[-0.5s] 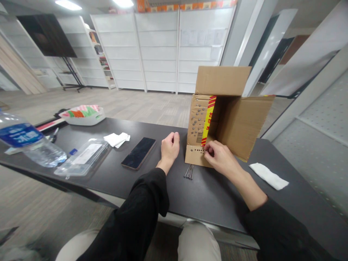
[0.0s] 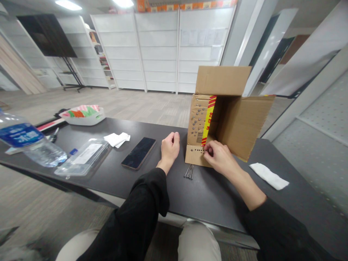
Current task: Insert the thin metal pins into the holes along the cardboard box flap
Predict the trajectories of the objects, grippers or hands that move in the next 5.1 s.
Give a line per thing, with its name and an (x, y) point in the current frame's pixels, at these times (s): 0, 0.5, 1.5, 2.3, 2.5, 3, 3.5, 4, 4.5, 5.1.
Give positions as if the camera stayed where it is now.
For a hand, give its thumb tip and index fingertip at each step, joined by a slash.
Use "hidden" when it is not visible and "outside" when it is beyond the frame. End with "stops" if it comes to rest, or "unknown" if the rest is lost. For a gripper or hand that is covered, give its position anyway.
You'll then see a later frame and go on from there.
thin metal pin: (204, 151) (204, 151) (204, 150) (204, 148) (202, 146) (195, 159) (193, 164) (191, 173) (190, 176) (192, 177)
right hand: (207, 153)/(206, 152) (208, 154)/(206, 152) (207, 153)/(206, 152) (206, 148)/(206, 148) (204, 146)/(202, 145) (196, 158)/(198, 160) (196, 162)/(197, 164) (195, 175)/(195, 176) (195, 182)/(196, 181) (199, 183)/(190, 175)

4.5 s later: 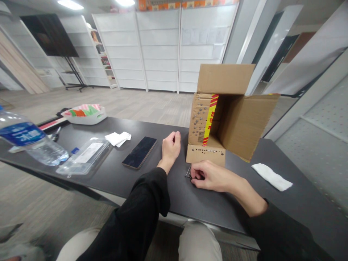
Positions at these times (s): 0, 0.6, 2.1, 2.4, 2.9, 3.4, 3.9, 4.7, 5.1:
right hand: (197, 182)/(197, 181) (200, 183)/(191, 175) (196, 182)/(186, 176) (191, 182)/(187, 177) (189, 180)/(186, 177) (190, 178)/(186, 172) (210, 149)/(207, 148) (210, 153)/(209, 152) (210, 153)/(209, 152)

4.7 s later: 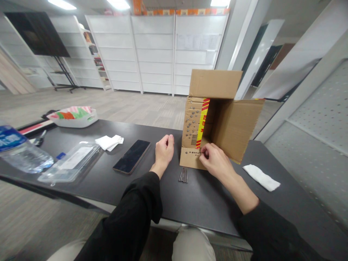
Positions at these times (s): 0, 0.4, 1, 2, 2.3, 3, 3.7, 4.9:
thin metal pin: (200, 153) (200, 153) (200, 153) (200, 152) (201, 153) (200, 150) (189, 160) (187, 173)
right hand: (204, 155)/(202, 155) (204, 155)/(202, 154) (205, 156)/(203, 154) (205, 155)/(201, 155) (205, 155)/(201, 154) (204, 151)/(204, 150) (192, 160)/(189, 160) (191, 172)/(190, 173)

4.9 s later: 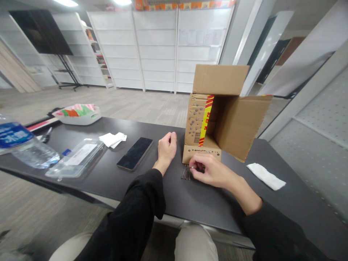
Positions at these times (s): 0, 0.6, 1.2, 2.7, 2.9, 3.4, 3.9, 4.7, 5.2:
right hand: (194, 170)/(192, 171) (196, 182)/(195, 182) (198, 181)/(194, 181) (195, 183)/(189, 180) (196, 178)/(190, 176) (207, 155)/(205, 152) (210, 154)/(208, 152) stops

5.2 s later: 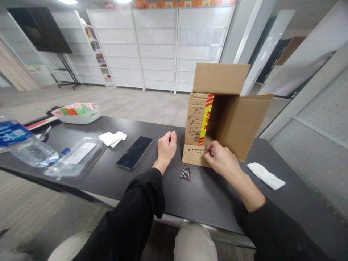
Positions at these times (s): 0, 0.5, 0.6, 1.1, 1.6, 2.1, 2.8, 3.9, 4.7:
thin metal pin: (206, 150) (206, 150) (206, 150) (206, 149) (201, 153) (193, 165) (190, 175) (190, 176) (191, 173)
right hand: (209, 153)/(209, 151) (209, 153)/(209, 151) (209, 153)/(209, 150) (210, 150)/(211, 147) (203, 159)/(203, 156) (199, 169)/(197, 169) (197, 181)/(196, 179) (198, 184)/(194, 180) (196, 177)/(195, 175)

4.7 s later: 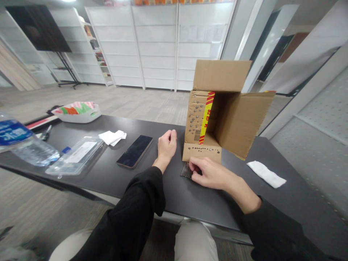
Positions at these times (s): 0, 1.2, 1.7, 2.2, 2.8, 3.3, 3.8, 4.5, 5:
thin metal pin: (208, 149) (208, 149) (208, 149) (208, 149) (207, 150) (208, 149) (207, 148) (199, 155) (193, 166)
right hand: (197, 175)/(195, 173) (211, 152)/(212, 150) (211, 152)/(212, 150) (211, 152)/(212, 150) (211, 151)/(212, 150) (211, 151)/(210, 150) (212, 150)/(212, 149) (203, 159)/(200, 159) (200, 167)/(196, 168)

